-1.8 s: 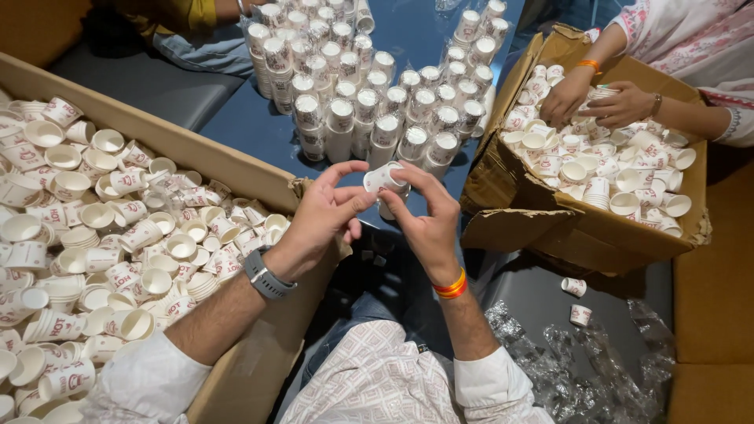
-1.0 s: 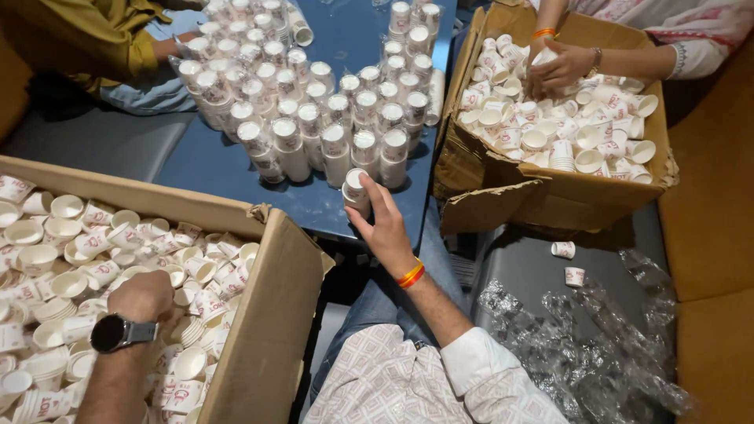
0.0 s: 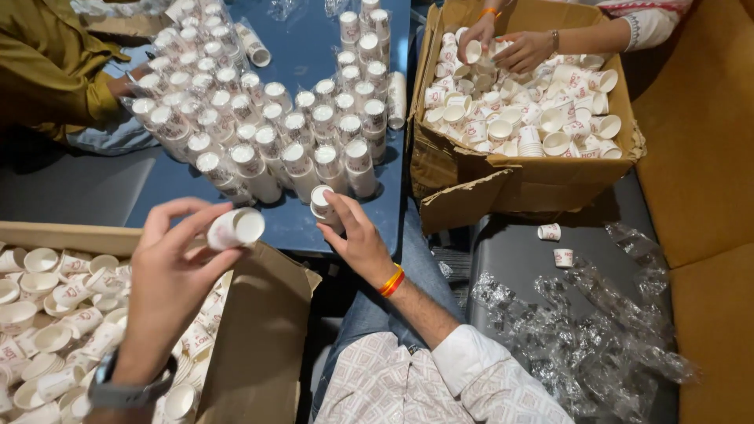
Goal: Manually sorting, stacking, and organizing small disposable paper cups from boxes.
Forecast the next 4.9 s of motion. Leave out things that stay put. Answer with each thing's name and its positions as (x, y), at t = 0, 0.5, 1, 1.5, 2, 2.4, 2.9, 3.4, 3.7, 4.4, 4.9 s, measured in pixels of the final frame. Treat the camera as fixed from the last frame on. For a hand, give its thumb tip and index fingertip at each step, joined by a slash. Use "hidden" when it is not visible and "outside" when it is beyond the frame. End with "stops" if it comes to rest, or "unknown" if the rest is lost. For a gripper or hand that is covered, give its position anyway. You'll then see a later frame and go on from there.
white paper cup: (236, 228) (319, 194) (312, 197) (324, 201) stops
clear plastic sleeve: hidden hidden hidden hidden (520, 295) (434, 278) (412, 328) (412, 339) (399, 342) (412, 315) (414, 298)
left hand: (243, 250)/(231, 208) (327, 207)/(311, 177) (330, 217)/(316, 191) (343, 230)/(327, 207) (332, 247)/(315, 228) (401, 308)/(383, 241) (381, 276)/(386, 278) (394, 286)/(399, 284) (389, 278)/(390, 279) (376, 257)/(378, 261) (363, 242)/(367, 245)
right hand: (318, 230)/(326, 192) (319, 232)/(343, 184) (317, 233)/(337, 189) (484, 303)/(511, 271) (545, 305)/(547, 300) (456, 308)/(455, 297) (454, 335)/(435, 315) (428, 307)/(422, 272) (412, 307)/(407, 266) (402, 283)/(394, 270) (402, 270)/(401, 266)

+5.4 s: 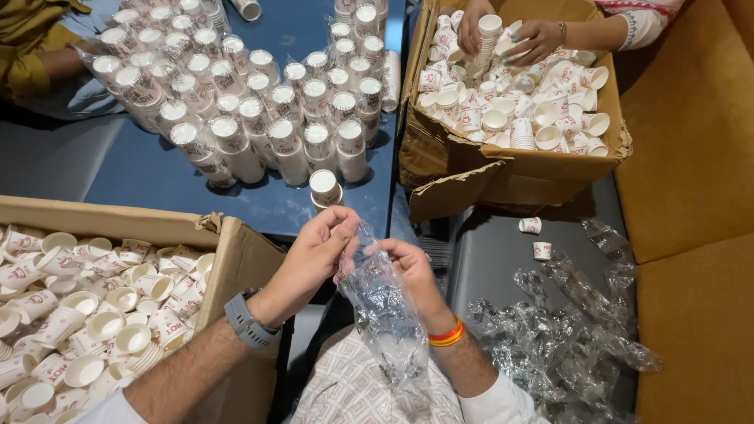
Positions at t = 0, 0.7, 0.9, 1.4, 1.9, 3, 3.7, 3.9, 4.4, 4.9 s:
tall stack of paper cups: (325, 192) (325, 192) (325, 192) (325, 192) (325, 192) (325, 192) (323, 204) (339, 211) (344, 208) (365, 228)
clear plastic sleeve: (383, 312) (382, 323) (391, 323) (398, 318) (406, 246) (332, 198) (324, 188) (341, 196) (350, 193) (372, 217)
left hand: (352, 220)/(361, 225) (354, 225)/(368, 240) (363, 231)/(370, 251) (355, 226)/(362, 244) (336, 210)/(340, 209) (310, 218)/(306, 206) (345, 215)/(343, 200) (359, 231)/(359, 212) (360, 240)/(365, 225) (374, 282)/(368, 266)
right hand: (370, 266)/(364, 251) (386, 259)/(378, 253) (389, 259)/(380, 252) (380, 262)/(372, 252) (404, 241)/(387, 222) (352, 210)/(355, 204) (351, 234)/(354, 200) (349, 230)/(358, 204) (357, 225)/(371, 201) (378, 258)/(396, 237)

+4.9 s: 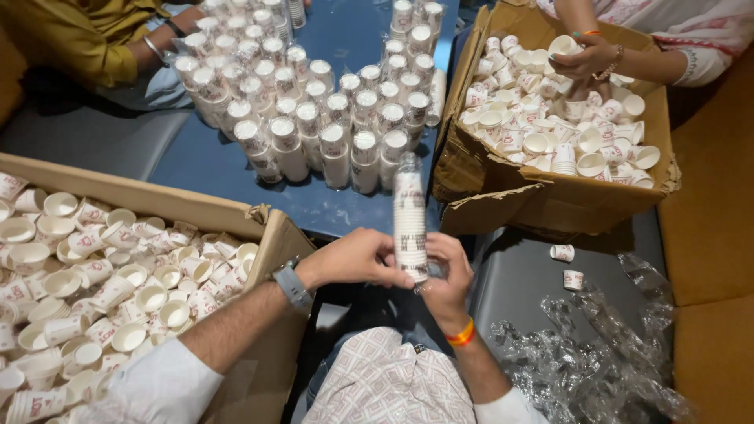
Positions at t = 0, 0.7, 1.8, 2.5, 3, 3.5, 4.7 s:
tall stack of paper cups: (410, 227) (441, 282) (433, 288) (409, 311) (399, 310) (416, 297) (426, 245)
clear plastic sleeve: (410, 221) (446, 280) (433, 289) (410, 312) (399, 310) (416, 297) (426, 245)
left hand: (406, 283)/(400, 268) (436, 330)/(433, 299) (442, 326)/(444, 290) (422, 293)/(427, 284) (413, 292)/(421, 275) (430, 281)/(437, 258) (409, 242)/(420, 247)
right hand: (410, 262)/(431, 243) (481, 314)/(496, 289) (455, 321)/(457, 311) (431, 321)/(428, 305) (404, 334)/(414, 318) (436, 306)/(441, 297) (414, 272)/(429, 241)

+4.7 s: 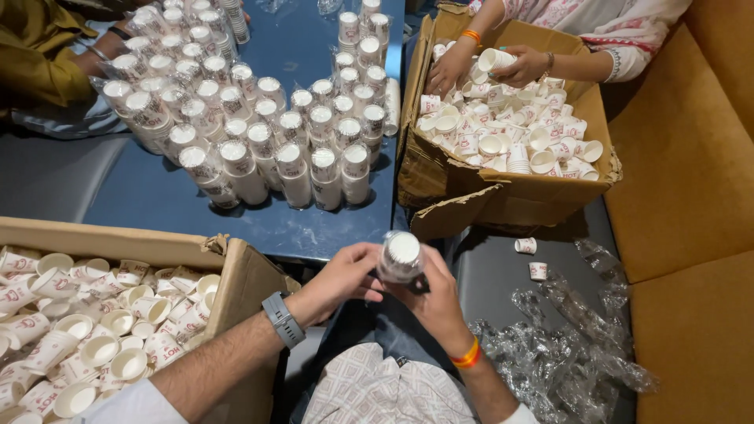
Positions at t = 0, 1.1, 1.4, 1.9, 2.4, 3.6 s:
tall stack of paper cups: (399, 258) (371, 173) (369, 170) (353, 170) stops
clear plastic sleeve: (399, 258) (371, 173) (369, 170) (353, 170) stops
left hand: (382, 254)/(393, 257) (360, 275)/(347, 236) (360, 275)/(346, 237) (360, 276)/(347, 236) (360, 279)/(346, 240) (158, 341)/(147, 336)
right hand: (390, 284)/(401, 251) (361, 204)/(386, 198) (364, 203)/(380, 196) (366, 202)/(375, 187) (367, 206)/(369, 192) (389, 309)/(387, 303)

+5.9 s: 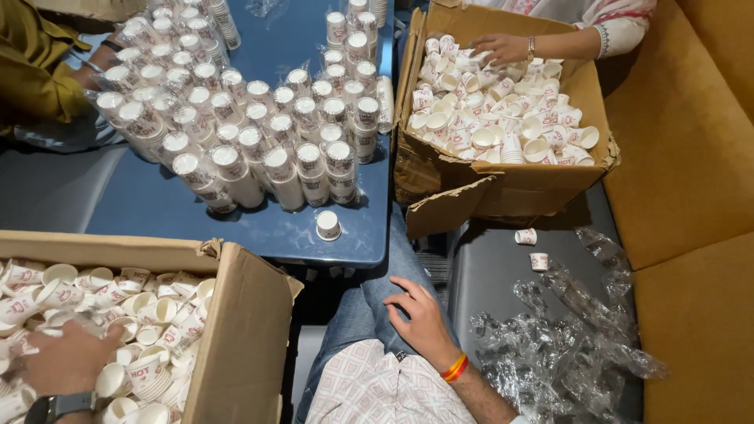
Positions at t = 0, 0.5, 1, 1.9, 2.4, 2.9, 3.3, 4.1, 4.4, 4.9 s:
short stack of paper cups: hidden hidden (79, 314) (315, 239) (297, 224) (312, 238) (315, 236) (323, 236) (321, 236) (316, 238)
white paper cup: hidden hidden hidden (373, 259) (323, 229) hidden hidden hidden hidden hidden
right hand: (389, 308)/(389, 303) (388, 343)/(383, 304) (424, 280)/(397, 279) (384, 255)/(374, 241) (319, 240)/(317, 210) (329, 257)/(327, 230) (321, 255)/(327, 220) (328, 252)/(337, 215) (324, 255)/(326, 222) (321, 259)/(321, 226)

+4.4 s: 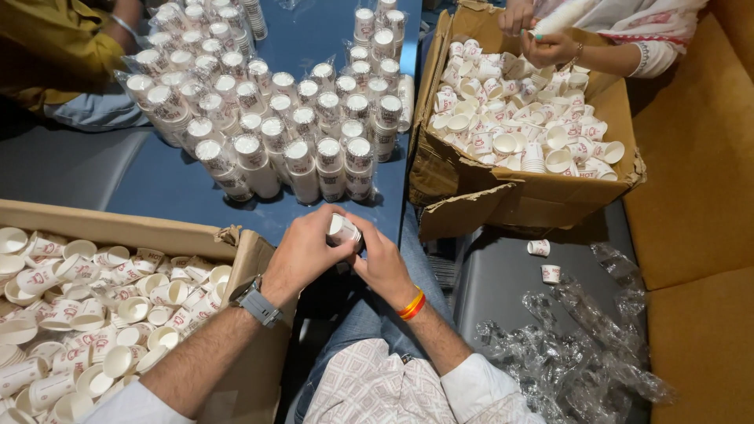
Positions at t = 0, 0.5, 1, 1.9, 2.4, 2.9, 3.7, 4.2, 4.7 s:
white paper cup: hidden hidden hidden hidden hidden hidden (367, 286) (393, 244) (368, 248)
white paper cup: hidden hidden hidden hidden hidden hidden (353, 295) (330, 235) (325, 219)
left hand: (351, 241)/(342, 216) (346, 242)/(333, 229) (344, 247)/(330, 233) (86, 300)/(69, 298) unknown
right hand: (345, 250)/(349, 216) (341, 253)/(344, 221) (341, 253)/(344, 225) (333, 252)/(347, 222) (334, 253)/(347, 223) (486, 254)/(528, 167) (361, 326)/(376, 278) (382, 262)/(398, 226) (361, 263)/(376, 233)

